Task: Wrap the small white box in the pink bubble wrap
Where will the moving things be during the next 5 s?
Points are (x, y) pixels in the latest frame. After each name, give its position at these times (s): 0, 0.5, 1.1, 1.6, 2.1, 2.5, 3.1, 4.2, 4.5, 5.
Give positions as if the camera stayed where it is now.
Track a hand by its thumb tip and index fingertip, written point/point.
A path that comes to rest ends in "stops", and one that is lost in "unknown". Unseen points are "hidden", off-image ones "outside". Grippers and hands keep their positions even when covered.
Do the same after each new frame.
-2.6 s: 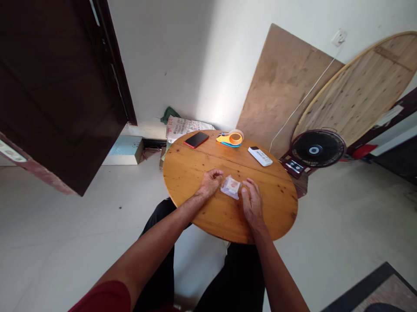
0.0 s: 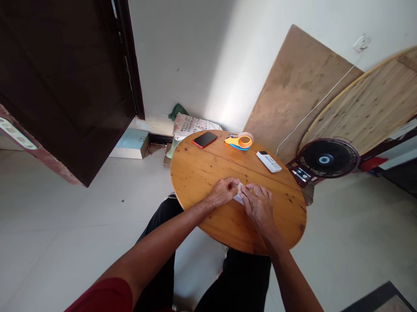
right hand: (243, 193)/(240, 188) (249, 196)/(246, 188) (250, 196)/(247, 185) (246, 196)/(242, 188) (252, 196)/(249, 188) (250, 196)/(245, 189) (246, 197)/(243, 189) (252, 197)/(248, 189) (254, 196)/(249, 191) (248, 197)/(243, 190)

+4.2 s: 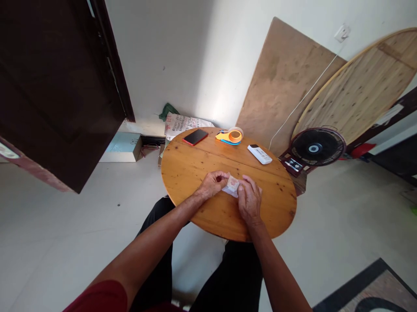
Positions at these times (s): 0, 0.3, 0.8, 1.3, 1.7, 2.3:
right hand: (242, 188)/(238, 181) (244, 187)/(239, 183) (238, 189)/(233, 183) (241, 189)/(239, 183) (239, 187)/(242, 180) (234, 184)/(235, 181)

